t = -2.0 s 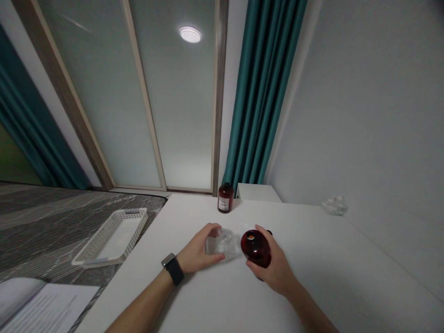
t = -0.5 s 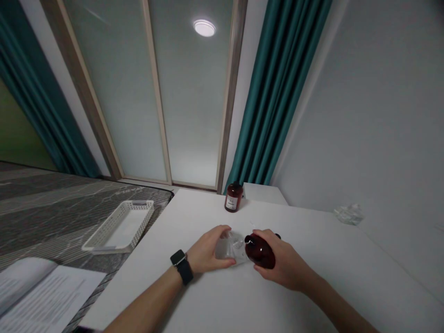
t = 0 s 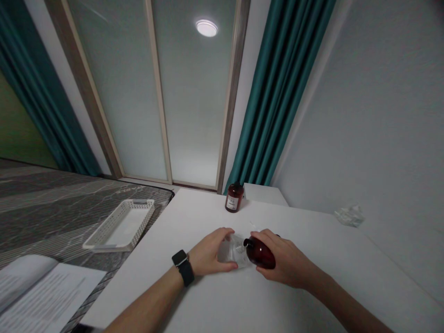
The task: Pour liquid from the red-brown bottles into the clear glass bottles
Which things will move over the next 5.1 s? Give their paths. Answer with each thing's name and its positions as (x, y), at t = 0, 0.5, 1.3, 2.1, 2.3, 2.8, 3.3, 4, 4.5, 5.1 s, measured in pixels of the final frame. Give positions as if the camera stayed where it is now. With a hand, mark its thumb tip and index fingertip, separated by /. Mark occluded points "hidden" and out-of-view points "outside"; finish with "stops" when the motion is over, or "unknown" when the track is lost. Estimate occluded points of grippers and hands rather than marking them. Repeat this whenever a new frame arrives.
red-brown bottle: (262, 253) (264, 253) (265, 248) (265, 246) (265, 246) (265, 244) (265, 243) stops
right hand: (264, 266)/(250, 237) (267, 266)/(251, 237) (267, 261)/(250, 233) (268, 259)/(248, 232) (267, 257)/(248, 232) (268, 257)/(248, 231) (269, 256)/(248, 230) stops

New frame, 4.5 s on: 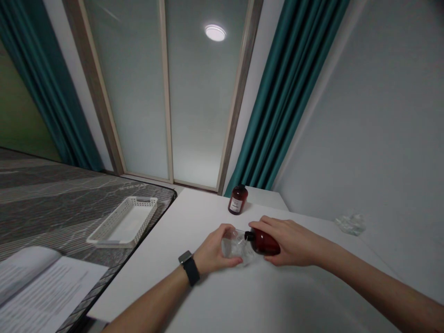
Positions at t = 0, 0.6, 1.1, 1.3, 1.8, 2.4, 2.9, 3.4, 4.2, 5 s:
right hand: (269, 255)/(249, 228) (270, 255)/(249, 229) (269, 256)/(249, 230) (269, 256)/(250, 230) (269, 256)/(249, 230) (270, 257)/(250, 230) (270, 260)/(250, 233) (272, 260)/(251, 235) stops

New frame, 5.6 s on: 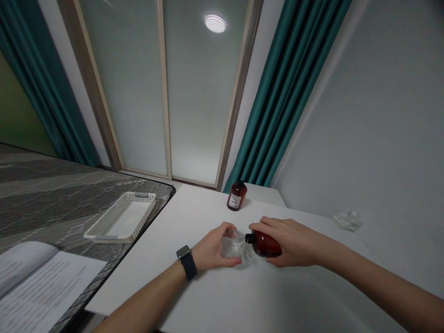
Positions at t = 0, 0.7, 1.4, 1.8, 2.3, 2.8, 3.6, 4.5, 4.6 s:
red-brown bottle: (268, 244) (267, 242) (273, 257) (267, 272) (270, 266) (268, 246) stops
left hand: (239, 263)/(237, 232) (239, 261)/(235, 234) (237, 253)/(235, 226) (237, 255)/(236, 228) (238, 256)/(237, 228) (240, 264)/(240, 232) stops
right hand: (272, 257)/(250, 232) (270, 256)/(249, 230) (268, 266)/(263, 222) (261, 285)/(256, 238) (267, 284)/(260, 239) (267, 261)/(259, 226) (266, 254)/(253, 225) stops

